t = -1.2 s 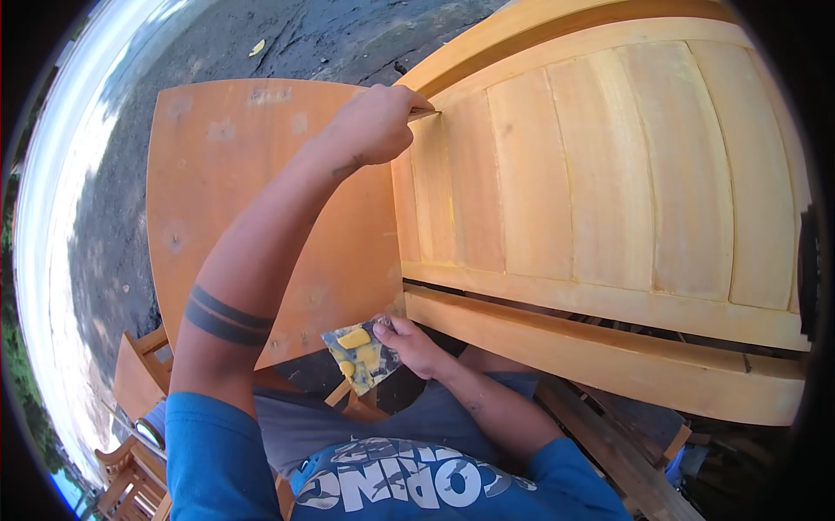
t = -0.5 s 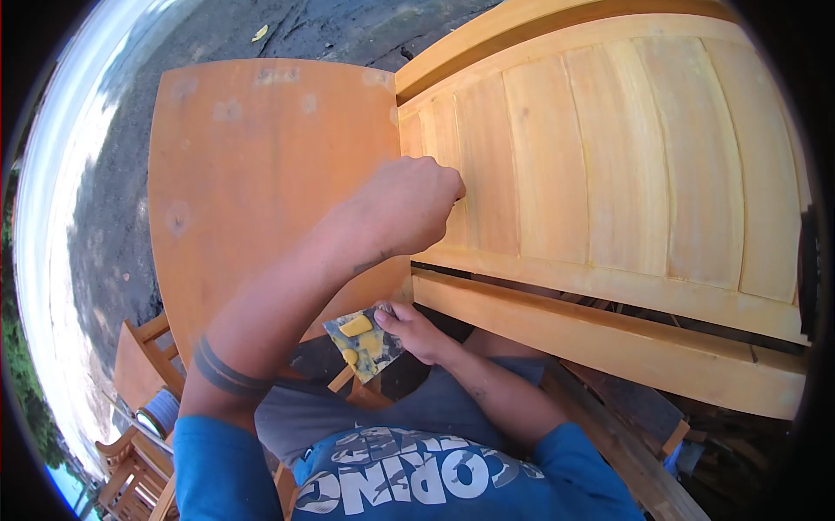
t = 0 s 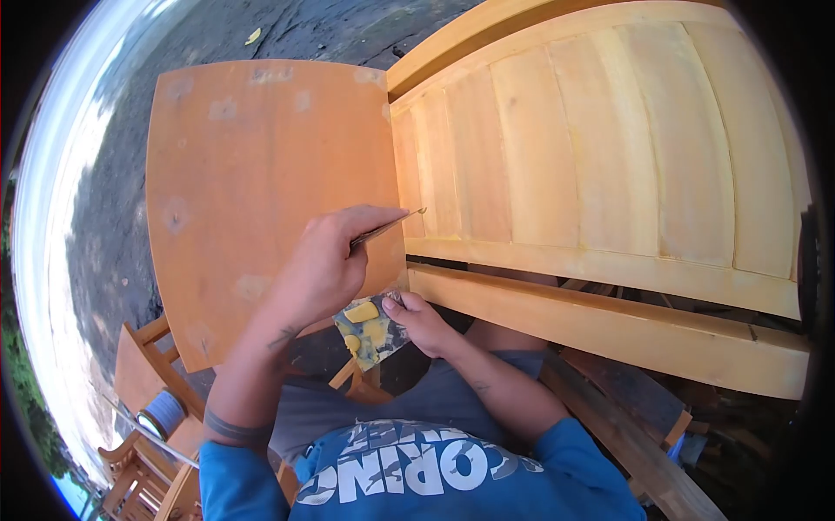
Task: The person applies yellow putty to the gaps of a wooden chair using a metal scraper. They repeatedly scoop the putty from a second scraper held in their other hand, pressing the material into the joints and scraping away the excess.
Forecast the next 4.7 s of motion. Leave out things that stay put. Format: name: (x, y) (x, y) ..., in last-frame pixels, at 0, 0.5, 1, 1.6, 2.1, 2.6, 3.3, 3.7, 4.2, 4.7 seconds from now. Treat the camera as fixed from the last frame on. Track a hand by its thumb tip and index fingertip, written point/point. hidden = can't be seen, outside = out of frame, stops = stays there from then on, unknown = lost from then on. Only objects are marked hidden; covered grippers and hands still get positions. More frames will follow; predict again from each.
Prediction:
dark metal scraper: (385, 228) (315, 335) (352, 338) (399, 131) (410, 118) hidden hidden (330, 292) (339, 356) (407, 121)
metal scraper covered with yellow putty: (372, 328) (398, 302) (425, 304) (385, 339) (379, 335) (383, 337) (389, 351) (388, 336) (408, 311) (376, 344)
left hand: (362, 250)/(402, 218) (304, 372)/(316, 359) (330, 372)/(351, 353) (396, 119)/(401, 115) (407, 99)/(411, 99) (424, 106)/(425, 106) (429, 273)/(443, 261) (315, 302)/(345, 267) (323, 385)/(336, 366) (373, 143)/(407, 118)
right hand: (385, 300)/(371, 302) (440, 280)/(406, 266) (469, 284)/(438, 261) (404, 310)/(393, 317) (397, 305)/(386, 316) (396, 306)/(384, 312) (395, 311)/(383, 306) (408, 306)/(390, 311) (450, 296)/(417, 279) (396, 317)/(386, 325)

